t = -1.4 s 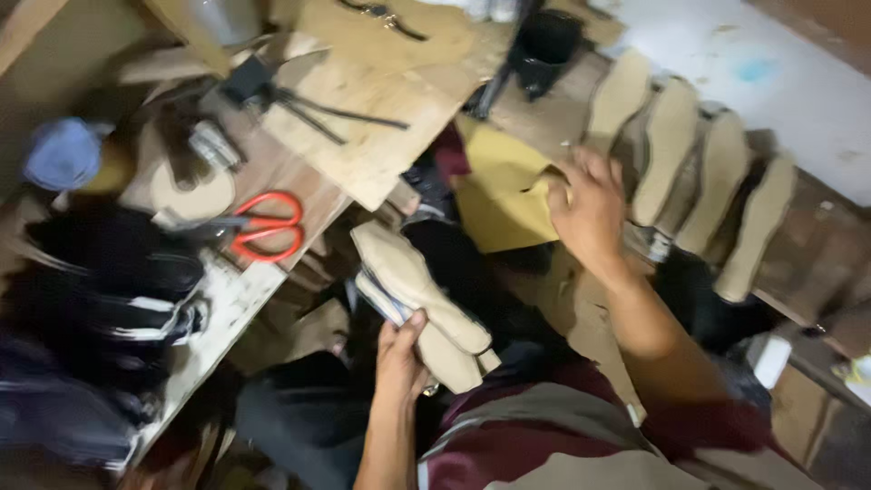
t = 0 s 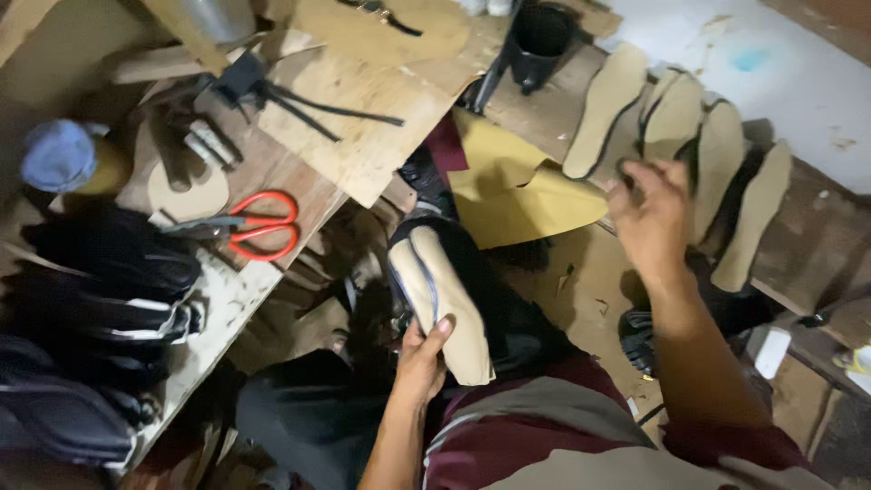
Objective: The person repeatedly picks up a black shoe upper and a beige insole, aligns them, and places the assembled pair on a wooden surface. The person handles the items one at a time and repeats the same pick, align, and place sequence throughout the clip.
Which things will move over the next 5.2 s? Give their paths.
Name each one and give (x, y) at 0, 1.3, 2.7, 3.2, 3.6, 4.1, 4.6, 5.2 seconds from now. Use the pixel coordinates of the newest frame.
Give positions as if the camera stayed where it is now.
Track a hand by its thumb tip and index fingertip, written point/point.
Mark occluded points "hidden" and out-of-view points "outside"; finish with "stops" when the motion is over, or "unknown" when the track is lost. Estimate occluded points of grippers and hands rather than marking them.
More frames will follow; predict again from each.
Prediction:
small bunch of beige insoles: (444, 305) (422, 259) (679, 159) (733, 172) (737, 174) (737, 172) (724, 178) (724, 178)
bunch of black and beige insoles: (122, 256) (122, 256) (122, 256) (122, 256) (122, 256) (122, 256) (122, 256) (118, 225)
left hand: (448, 323)/(445, 299) (446, 293)/(431, 259) (469, 297)/(463, 263) (463, 296)/(462, 268) (462, 298)/(462, 269) (464, 296)/(466, 270) (411, 271)/(407, 242) (133, 208)/(5, 216)
right hand: (607, 187)/(619, 169) (456, 303)/(461, 259) (664, 232)/(682, 198) (690, 215)/(723, 181) (699, 215)/(739, 178) (690, 209)/(729, 181) (488, 272)/(483, 255) (433, 313)/(423, 299)

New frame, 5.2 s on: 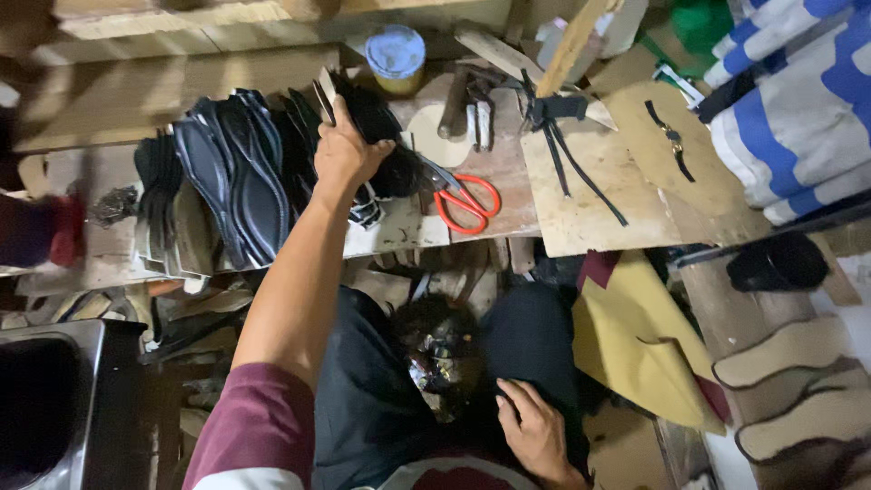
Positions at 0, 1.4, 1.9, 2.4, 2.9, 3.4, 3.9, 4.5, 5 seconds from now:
beige and black insole: hidden (491, 300) (486, 327) (520, 327) (622, 372) outside outside (799, 433) (799, 433)
bunch of black and beige insoles: (367, 143) (461, 295) (461, 309) (456, 322) (458, 341) (459, 349) (463, 351) (499, 360) (530, 315)
left hand: (393, 146)/(331, 88) (462, 333)/(463, 296) (476, 333)/(474, 302) (456, 328)/(480, 324) (466, 356)/(492, 354) (467, 365)/(488, 356) (470, 370)/(492, 357) (496, 358)/(532, 355) (497, 369)/(511, 344)
right hand: (500, 398)/(502, 379) (462, 380)/(496, 331) (465, 413)/(499, 348) (537, 388)/(547, 353) (613, 450)/(637, 419) outside outside (579, 427)/(596, 405) (549, 397)/(572, 367)

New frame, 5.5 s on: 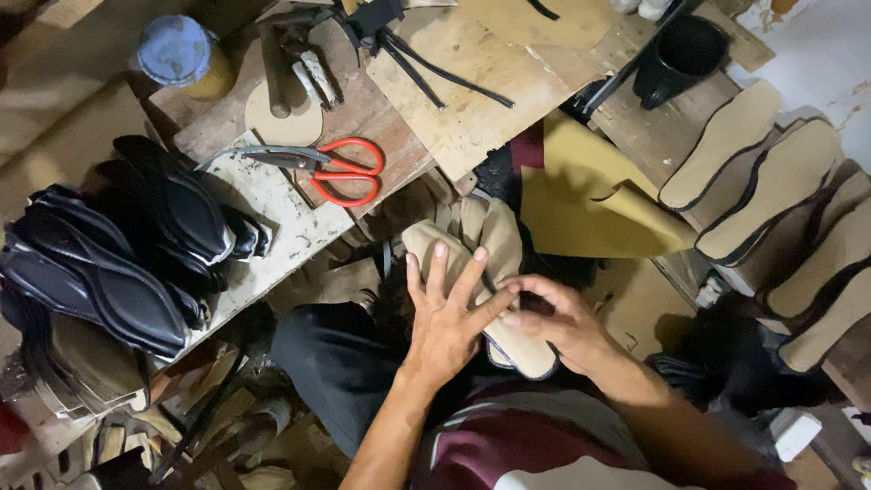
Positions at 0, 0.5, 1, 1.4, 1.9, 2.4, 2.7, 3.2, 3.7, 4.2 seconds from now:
beige and black insole: (476, 293) (441, 283) (483, 274) (519, 238) (542, 219) (555, 211) (565, 208) (510, 238) (525, 244) outside
beige and black insole: (501, 242) (488, 235) (447, 211) (465, 249) (483, 247) (488, 246) (488, 244) (486, 255) (503, 255) (504, 269)
bunch of black and beige insoles: (470, 225) (454, 218) (424, 220) (433, 232) (439, 231) (442, 228) (440, 227) (454, 230) (478, 245) (495, 264)
left hand: (475, 308)/(508, 284) (444, 260)/(497, 248) (437, 256)/(466, 242) (459, 265)/(465, 238) (475, 267)/(472, 242) (474, 265)/(474, 236) (474, 265)/(473, 233) (489, 273)/(484, 236) (511, 291)/(508, 264) (525, 308)/(523, 263)
right hand: (519, 318)/(507, 291) (486, 332)/(484, 291) (486, 328)/(495, 316) (530, 282)/(518, 263) (554, 266)/(545, 241) (565, 263)/(561, 232) (573, 269)/(568, 234) (540, 280)/(530, 249) (536, 309)/(561, 262) (827, 353)/outside

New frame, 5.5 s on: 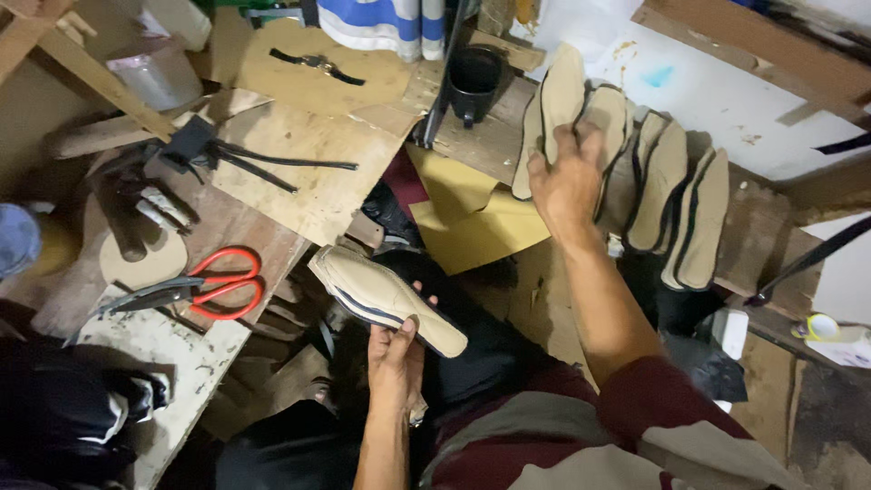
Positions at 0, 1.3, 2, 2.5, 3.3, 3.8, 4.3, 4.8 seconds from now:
beige and black insole: (561, 109) (541, 109) (541, 109) hidden hidden hidden hidden hidden
bunch of black and beige insoles: (385, 299) (400, 281) (493, 190) (545, 125) stops
beige and black insole with gold logo: hidden (405, 272) (529, 201) (581, 120) (436, 253) (422, 272) (427, 277) (407, 275)
left hand: (413, 322)/(398, 285) (397, 313)/(381, 278) (431, 319)/(429, 282) (415, 320)/(415, 287) (462, 319)/(449, 280) (409, 291)/(392, 263) (411, 294)/(404, 273) (395, 287)/(386, 260)
right hand: (530, 155)/(555, 131) (460, 301)/(451, 273) (521, 243)/(526, 244) (576, 144)/(572, 145) (471, 290)/(464, 265) (468, 284)/(441, 293) (473, 285)/(443, 299) (457, 309)/(455, 276)

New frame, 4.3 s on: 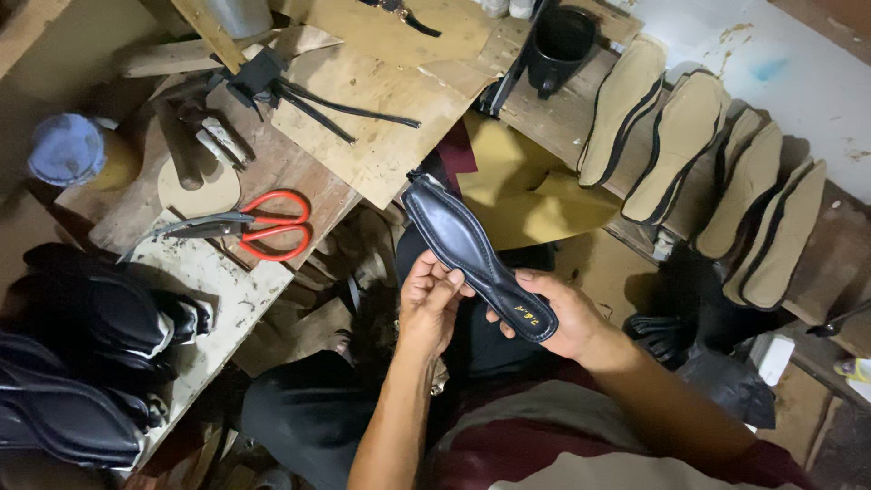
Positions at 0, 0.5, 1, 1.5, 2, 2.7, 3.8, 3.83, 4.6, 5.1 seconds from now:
beige and black insole with gold logo: (479, 259) (461, 253) (476, 269) (611, 205) (814, 254) (793, 226) stops
beige and black insole: hidden hidden hidden hidden hidden hidden hidden hidden (299, 288) (344, 284)
bunch of black and beige insoles: (101, 299) (101, 299) (101, 299) (101, 299) (101, 299) (101, 299) (67, 264) (68, 264) (210, 346) (306, 309)
left hand: (458, 273)/(455, 250) (445, 264)/(438, 234) (449, 261)/(441, 233) (480, 275)/(453, 232) (478, 288)/(471, 255) (484, 283)/(481, 257) (185, 276)/(181, 245) (184, 275)/(181, 244) (251, 343)/(217, 282) (379, 303)/(400, 272)
right hand: (525, 275)/(490, 283) (505, 297)/(512, 263) (533, 282)/(521, 265) (628, 264)/(627, 239) (801, 290)/(812, 277) (763, 261)/(798, 231) (471, 297)/(457, 274) (470, 297)/(456, 275) (416, 316)/(397, 246) (421, 316)/(413, 284)

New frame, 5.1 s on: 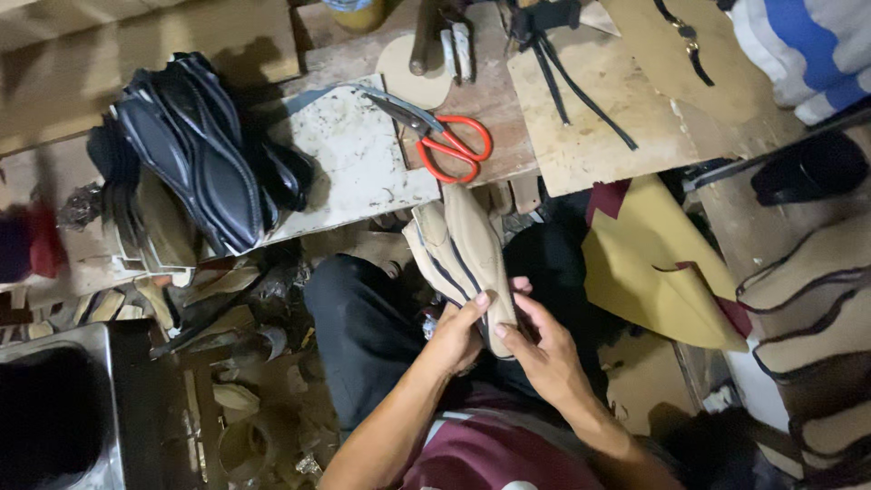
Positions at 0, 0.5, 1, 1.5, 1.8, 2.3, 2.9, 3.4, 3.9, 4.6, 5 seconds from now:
beige and black insole: (479, 265) (524, 261) (519, 282) (544, 294) (543, 298) outside outside outside stops
bunch of black and beige insoles: (444, 265) (460, 275) (469, 287) (476, 288) (484, 287) (494, 307) (493, 313) (537, 310) (540, 300) (551, 309) (637, 317)
left hand: (485, 298)/(511, 283) (474, 302)/(491, 283) (476, 302)/(496, 292) (461, 282)/(495, 275) (513, 319)/(516, 297) (497, 335)/(497, 309) (491, 326)/(499, 309) (510, 303)/(536, 295) (514, 300)/(553, 292) (513, 308)/(565, 301) (539, 356)/(573, 321)
right hand: (502, 331)/(510, 299) (538, 331)/(539, 302) (518, 329)/(527, 301) (545, 342)/(546, 329) (548, 346)/(549, 328) (829, 469)/(870, 462) (858, 475)/outside (566, 364)/(583, 328) (543, 369)/(573, 329) (544, 372)/(577, 341) (607, 379)/(648, 352)

